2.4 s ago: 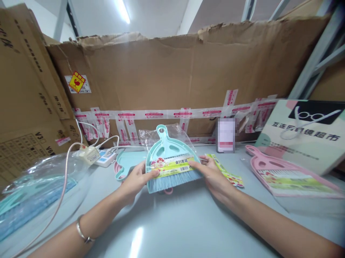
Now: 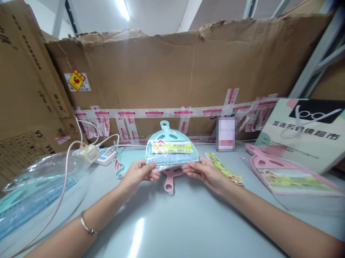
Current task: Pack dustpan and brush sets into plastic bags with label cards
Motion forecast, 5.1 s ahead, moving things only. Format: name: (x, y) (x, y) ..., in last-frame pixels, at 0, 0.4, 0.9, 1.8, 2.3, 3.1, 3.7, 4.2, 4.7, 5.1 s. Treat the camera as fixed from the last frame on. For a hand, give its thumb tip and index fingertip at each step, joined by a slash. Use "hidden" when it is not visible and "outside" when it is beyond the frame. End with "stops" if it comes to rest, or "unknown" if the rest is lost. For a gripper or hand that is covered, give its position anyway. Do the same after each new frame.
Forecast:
bagged teal dustpan and brush set: (171, 148) (171, 144) (173, 148) (175, 152) (172, 158) (179, 150) (296, 168) (295, 170) stops
teal dustpan: (128, 157) (128, 157) (128, 157) (128, 157) (128, 157) (128, 157) (128, 157) (134, 162) (166, 177) hidden
left hand: (158, 161)/(155, 168) (153, 159)/(153, 166) (152, 157)/(155, 155) (158, 171)/(164, 171) (166, 174)/(143, 146) (154, 167)/(141, 144) (147, 162)/(153, 166) (136, 166)/(136, 169) (135, 177)/(143, 182) (166, 256)/outside
right hand: (186, 162)/(187, 164) (193, 173)/(196, 139) (194, 160)/(188, 159) (185, 165)/(196, 143) (183, 173)/(191, 148) (197, 153)/(197, 140) (327, 164)/(329, 172) unknown

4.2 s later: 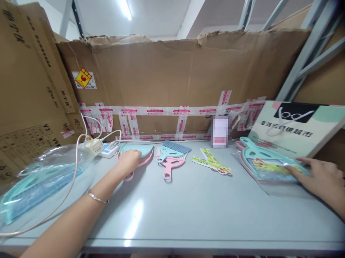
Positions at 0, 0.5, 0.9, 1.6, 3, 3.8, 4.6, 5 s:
teal dustpan: (137, 152) (164, 156) outside (192, 209) (183, 207) (181, 194) (178, 203) (173, 195)
teal brush with blue bristles: (172, 150) (172, 150) (171, 153) hidden (192, 202) (181, 189) (178, 195) (173, 189)
left hand: (138, 157)/(139, 160) (140, 161)/(146, 166) (165, 217)/(175, 224) (162, 186)/(173, 184) (173, 177)/(172, 176) (167, 172)/(165, 174) (173, 170)/(173, 175) (168, 167)/(168, 172)

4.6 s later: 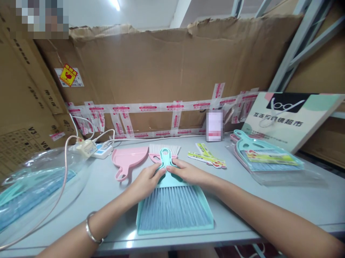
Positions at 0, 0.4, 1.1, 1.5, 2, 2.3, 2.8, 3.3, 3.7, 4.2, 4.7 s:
teal dustpan: (172, 201) (167, 194) (165, 189) (164, 176) (162, 165) (163, 165) (163, 161) (172, 154) (180, 147) (183, 143) (196, 135)
teal brush with blue bristles: (171, 193) (167, 188) (163, 184) (163, 171) (157, 157) (158, 157) (157, 154) (167, 147) (174, 141) (177, 137) (192, 129)
yellow-green label card: (206, 153) (206, 153) (205, 155) (207, 140) (170, 168) (172, 165) (171, 165) (180, 156) (186, 150) (188, 147) (202, 138)
clear plastic bag: (46, 165) (46, 165) (46, 165) (46, 165) (46, 165) (46, 165) (46, 165) (40, 170) (42, 136) (37, 136) (148, 160)
left hand: (166, 169)/(167, 174) (161, 165)/(162, 170) (159, 163)/(160, 163) (153, 155)/(155, 154) (154, 156)/(154, 152) (162, 165)/(154, 152) (160, 161)/(154, 151) (64, 165)/(63, 164) (14, 146)/(14, 146) (16, 141)/(20, 135) (123, 172)/(138, 175)
right hand: (164, 169)/(162, 168) (190, 149)/(192, 150) (199, 162)/(202, 154) (204, 133)/(203, 136) (169, 161)/(172, 157) (173, 160)/(180, 155) (172, 157)/(169, 155) (179, 151)/(178, 147) (186, 146)/(184, 141) (188, 144)/(187, 138) (201, 137)/(201, 130)

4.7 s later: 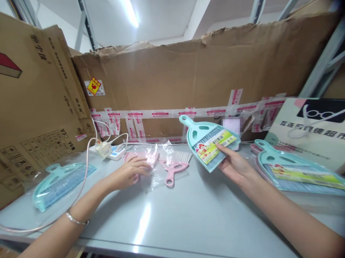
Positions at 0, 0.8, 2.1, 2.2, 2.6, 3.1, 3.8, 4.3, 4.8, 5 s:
teal dustpan: (210, 143) (182, 171) (184, 160) (187, 156) (181, 163) (174, 164) (175, 156) (175, 150) (174, 152) (170, 149)
teal brush with blue bristles: (205, 137) (175, 166) (179, 153) (183, 151) (177, 156) (172, 158) (173, 151) (175, 145) (173, 147) (168, 143)
yellow-green label card: (217, 146) (187, 172) (186, 164) (190, 160) (182, 169) (174, 169) (172, 159) (174, 154) (174, 156) (168, 154)
clear plastic bag: (159, 165) (154, 147) (176, 144) (178, 144) (175, 145) (171, 152) (174, 153) (175, 155) (176, 157) (173, 153)
left hand: (135, 174)/(149, 178) (145, 155)/(146, 156) (166, 165)/(159, 145) (157, 156)/(144, 145) (175, 175)/(172, 168) (163, 172)/(163, 168) (164, 169)/(165, 159) (161, 162)/(161, 170) (165, 174)/(162, 162) (158, 162)/(157, 161)
right hand: (216, 145)/(215, 138) (189, 165)/(185, 164) (190, 162)/(191, 160) (193, 160)/(195, 158) (188, 164)/(186, 162) (201, 173)/(190, 159) (191, 164)/(193, 168) (192, 160)/(195, 172) (197, 157)/(199, 170) (194, 178)/(199, 146)

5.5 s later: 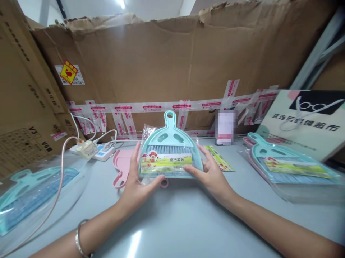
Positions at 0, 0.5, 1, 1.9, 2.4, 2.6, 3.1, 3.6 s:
teal dustpan: (170, 152) (170, 153) (173, 159) (242, 163) (301, 166) (304, 168) stops
teal brush with blue bristles: (170, 145) (170, 147) (172, 152) (237, 155) (292, 158) (295, 159) stops
yellow-green label card: (167, 163) (168, 165) (173, 172) (248, 173) (309, 174) (311, 176) stops
clear plastic bag: (170, 153) (170, 154) (173, 159) (244, 166) (304, 172) (307, 174) stops
pink dustpan: (124, 161) (124, 161) (124, 161) (124, 161) (135, 163) (133, 161) (126, 143) (175, 187)
left hand: (161, 173)/(137, 142) (151, 159)/(153, 157) (157, 167)/(158, 163) (150, 165)/(155, 171) (126, 156)/(130, 158) (134, 161)/(135, 162) (123, 159)/(129, 160) (143, 173)/(152, 176)
right hand: (187, 164)/(196, 145) (189, 156)/(190, 151) (195, 155)/(189, 149) unknown

